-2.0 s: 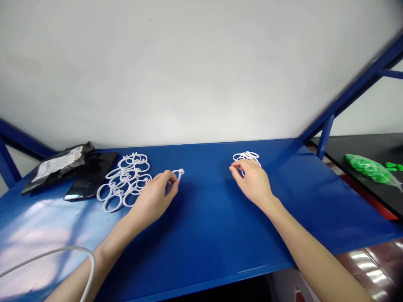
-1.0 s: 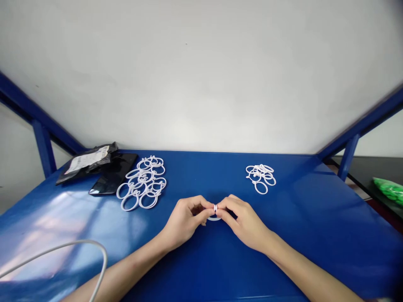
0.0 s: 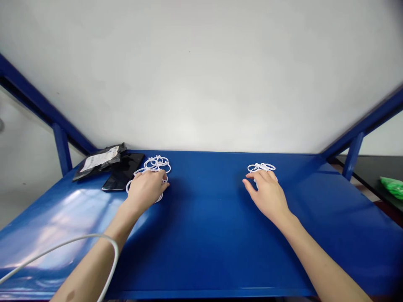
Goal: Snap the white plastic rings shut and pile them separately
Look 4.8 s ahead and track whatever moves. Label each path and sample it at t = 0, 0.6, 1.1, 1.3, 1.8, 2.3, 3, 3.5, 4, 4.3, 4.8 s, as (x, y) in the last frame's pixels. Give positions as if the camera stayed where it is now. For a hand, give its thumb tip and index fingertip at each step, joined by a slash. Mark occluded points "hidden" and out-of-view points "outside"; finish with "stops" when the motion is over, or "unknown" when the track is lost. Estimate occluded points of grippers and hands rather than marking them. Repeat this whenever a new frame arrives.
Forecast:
white plastic ring: hidden (181, 184) (209, 208) (210, 211) (222, 201) (221, 204) (221, 199) (219, 201) (216, 200) (225, 211) (215, 201)
white plastic ring: hidden (181, 176) (217, 202) (223, 208) (217, 201) (216, 199) (216, 195) (209, 192) (179, 183) stops
left hand: (166, 180)/(164, 180) (183, 177)/(185, 172) (212, 201)/(212, 201) (217, 203)/(216, 203) (210, 199)/(211, 200) (213, 200)/(214, 198) (215, 199)/(211, 195) (210, 191)/(204, 193) (187, 186)/(186, 177) (219, 209)/(220, 208) (212, 195)/(209, 198)
right hand: (245, 179)/(246, 178) (227, 200)/(224, 196) (215, 210)/(212, 195) (210, 223)/(212, 205) (220, 209)/(219, 195) (219, 214)/(215, 193) (221, 209)/(225, 201) (220, 206)/(222, 212) (221, 203)/(216, 202) (221, 201)/(216, 203) (222, 208)/(219, 199)

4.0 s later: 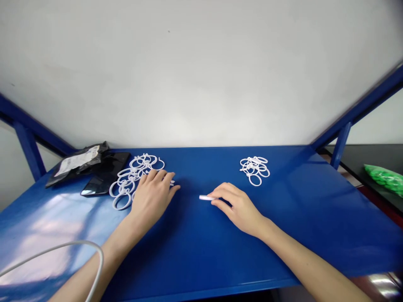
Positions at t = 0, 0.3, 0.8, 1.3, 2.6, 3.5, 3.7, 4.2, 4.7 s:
white plastic ring: (207, 198) (216, 208) (205, 200) (210, 207) (259, 170) hidden hidden hidden hidden
white plastic ring: (167, 182) (164, 183) (164, 183) (164, 183) (169, 181) (182, 184) (184, 183) (208, 202) (209, 203)
left hand: (177, 184)/(175, 176) (210, 208)/(211, 205) (202, 193)/(199, 197) (210, 205)/(211, 207) (176, 185)/(175, 183) (184, 186)/(187, 181) (187, 186)/(186, 186) (205, 198)/(201, 198) (209, 204)/(207, 204)
right hand: (212, 200)/(207, 200) (212, 198)/(207, 201) (212, 206)/(209, 197) (210, 204)/(211, 205) (252, 164)/(251, 165) (238, 175)/(247, 159) (237, 176)/(249, 161) (213, 198)/(208, 193) (209, 203)/(209, 206)

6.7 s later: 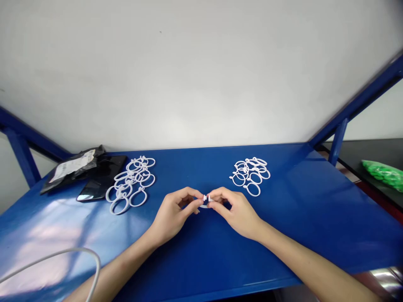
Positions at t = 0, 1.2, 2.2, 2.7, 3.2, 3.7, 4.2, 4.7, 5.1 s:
white plastic ring: (205, 202) (236, 179) hidden hidden hidden hidden hidden hidden hidden
white plastic ring: hidden hidden (208, 207) (207, 207) (206, 207) (207, 203) (247, 171) hidden hidden
white plastic ring: (149, 162) (149, 162) (149, 162) (149, 162) (149, 162) (149, 162) (148, 158) (185, 180) (204, 202)
left hand: (203, 200)/(203, 200) (158, 171)/(152, 168) (204, 198)/(202, 200) (206, 201)/(203, 202) (206, 203)/(206, 207) (202, 203)/(204, 202) (150, 163)/(149, 166) (192, 182)/(190, 188) (208, 194)/(206, 206)
right hand: (209, 203)/(206, 202) (231, 178)/(232, 179) (209, 202)/(209, 205) (209, 202)/(207, 201) (208, 204)/(208, 208) (209, 203)/(207, 205) (242, 168)/(242, 168) (222, 188)/(218, 181) (211, 207)/(207, 194)

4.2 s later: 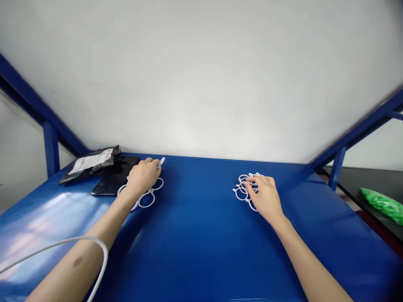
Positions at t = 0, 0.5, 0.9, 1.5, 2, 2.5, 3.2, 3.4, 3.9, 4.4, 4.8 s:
white plastic ring: (161, 162) (199, 186) (214, 207) (217, 210) (216, 212) (217, 213) (254, 185) hidden hidden hidden hidden
white plastic ring: (157, 183) (157, 183) (157, 183) (157, 183) (157, 183) (157, 183) (177, 184) (183, 184) (213, 208) (215, 210) (216, 211)
white plastic ring: (146, 200) (146, 200) (146, 200) (146, 200) (146, 200) (146, 200) (151, 199) (153, 198) stops
left hand: (161, 167)/(160, 169) (201, 189)/(198, 195) (214, 202)/(211, 213) (214, 205)/(214, 206) (216, 209)/(215, 212) (216, 214)/(217, 217) (168, 183)/(161, 189) (185, 190)/(184, 193) (214, 216)/(212, 220) (213, 207)/(214, 209) (213, 212)/(216, 214)
right hand: (246, 181)/(246, 182) (226, 198)/(224, 191) (215, 215)/(214, 202) (219, 207)/(218, 212) (219, 210)/(217, 216) (219, 213)/(215, 219) (249, 182)/(250, 182) (239, 187)/(239, 186) (217, 208)/(215, 212) (217, 208)/(214, 207) (218, 213)/(215, 216)

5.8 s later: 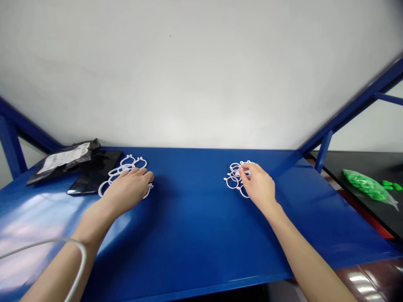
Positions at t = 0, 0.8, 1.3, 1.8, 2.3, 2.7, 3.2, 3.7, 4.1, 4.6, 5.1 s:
white plastic ring: (144, 191) (203, 201) (208, 198) (208, 205) (239, 173) (243, 173) hidden hidden hidden hidden hidden
white plastic ring: (140, 164) (140, 164) (140, 164) (140, 164) (140, 164) (136, 162) (166, 165) (207, 203) (206, 207) (204, 202) (205, 206)
left hand: (146, 184)/(149, 185) (201, 202)/(201, 204) (203, 200)/(204, 201) (202, 208)/(204, 212) (174, 175)/(174, 172) (138, 169)/(140, 169) (166, 173)/(168, 174) (199, 202)/(202, 201) (202, 200)/(201, 201) (201, 200)/(202, 200) (204, 207)/(205, 210)
right hand: (242, 169)/(241, 168) (202, 206)/(201, 205) (206, 200)/(205, 201) (207, 207)/(205, 214) (234, 171)/(233, 172) (236, 171)/(236, 169) (223, 181)/(221, 178) (206, 197)/(205, 204) (207, 200)/(202, 203) (207, 199)/(204, 199) (206, 205)/(205, 210)

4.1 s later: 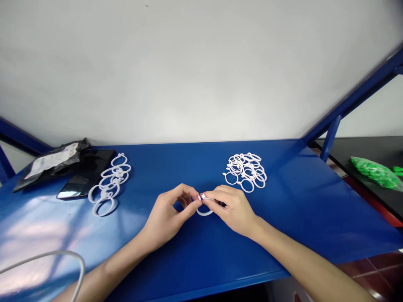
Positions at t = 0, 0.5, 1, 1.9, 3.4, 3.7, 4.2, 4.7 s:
white plastic ring: (204, 206) (203, 200) (202, 204) (242, 171) hidden hidden hidden hidden
left hand: (200, 199)/(199, 199) (199, 199)/(200, 198) (202, 207)/(203, 210) (134, 170)/(129, 175) (202, 202)/(198, 202) (200, 198)/(199, 199) (201, 199)/(201, 201) (202, 206)/(204, 206)
right hand: (205, 199)/(200, 202) (205, 198)/(202, 198) (204, 205)/(203, 210) (235, 166)/(233, 165) (203, 200)/(201, 200) (204, 199)/(201, 199) (206, 198)/(202, 200) (207, 206)/(200, 211)

